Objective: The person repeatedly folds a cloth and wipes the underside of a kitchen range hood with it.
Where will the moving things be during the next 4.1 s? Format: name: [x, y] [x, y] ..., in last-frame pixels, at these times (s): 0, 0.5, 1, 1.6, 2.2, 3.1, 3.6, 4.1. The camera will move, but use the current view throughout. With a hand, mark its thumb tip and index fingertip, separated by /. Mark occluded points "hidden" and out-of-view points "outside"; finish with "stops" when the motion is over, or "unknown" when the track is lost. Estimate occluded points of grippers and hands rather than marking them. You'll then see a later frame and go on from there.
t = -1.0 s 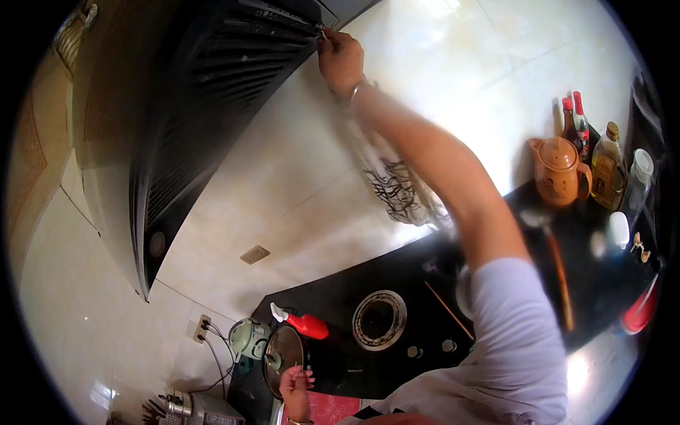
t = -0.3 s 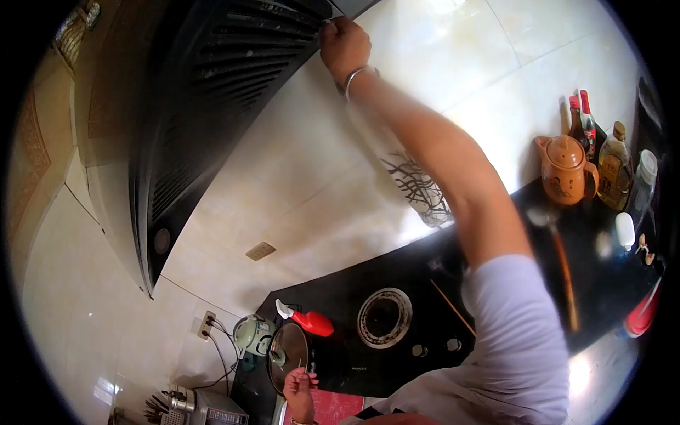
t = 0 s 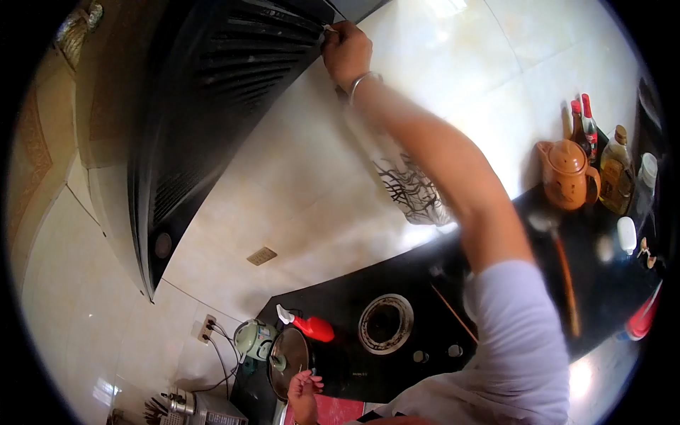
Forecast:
white cloth with black branch pattern: [397, 173] [397, 175] [406, 179] [407, 209] [406, 231] [415, 238] [438, 250] [445, 282]
left hand: [306, 376]/[308, 373] [304, 379]/[304, 377] [305, 379]/[308, 376] [306, 391]/[310, 387] [310, 395]/[312, 391] [321, 395]/[324, 389] [334, 376]/[340, 371] [353, 242]/[354, 234]
right hand: [329, 34]/[332, 33] [331, 32]/[332, 43] [320, 36]/[321, 38] [301, 37]/[299, 32] [271, 38]/[272, 30] [306, 33]/[296, 15] [365, 104]/[357, 86] [386, 174]/[372, 158]

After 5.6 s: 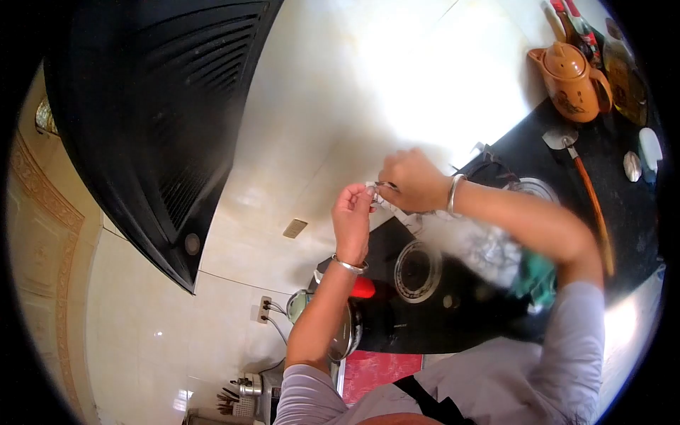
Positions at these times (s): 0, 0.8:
white cloth with black branch pattern: [459, 234] [438, 226]
left hand: [369, 189]/[369, 188] [340, 163]/[341, 165]
right hand: [383, 190]/[392, 186] [356, 177]/[357, 165]

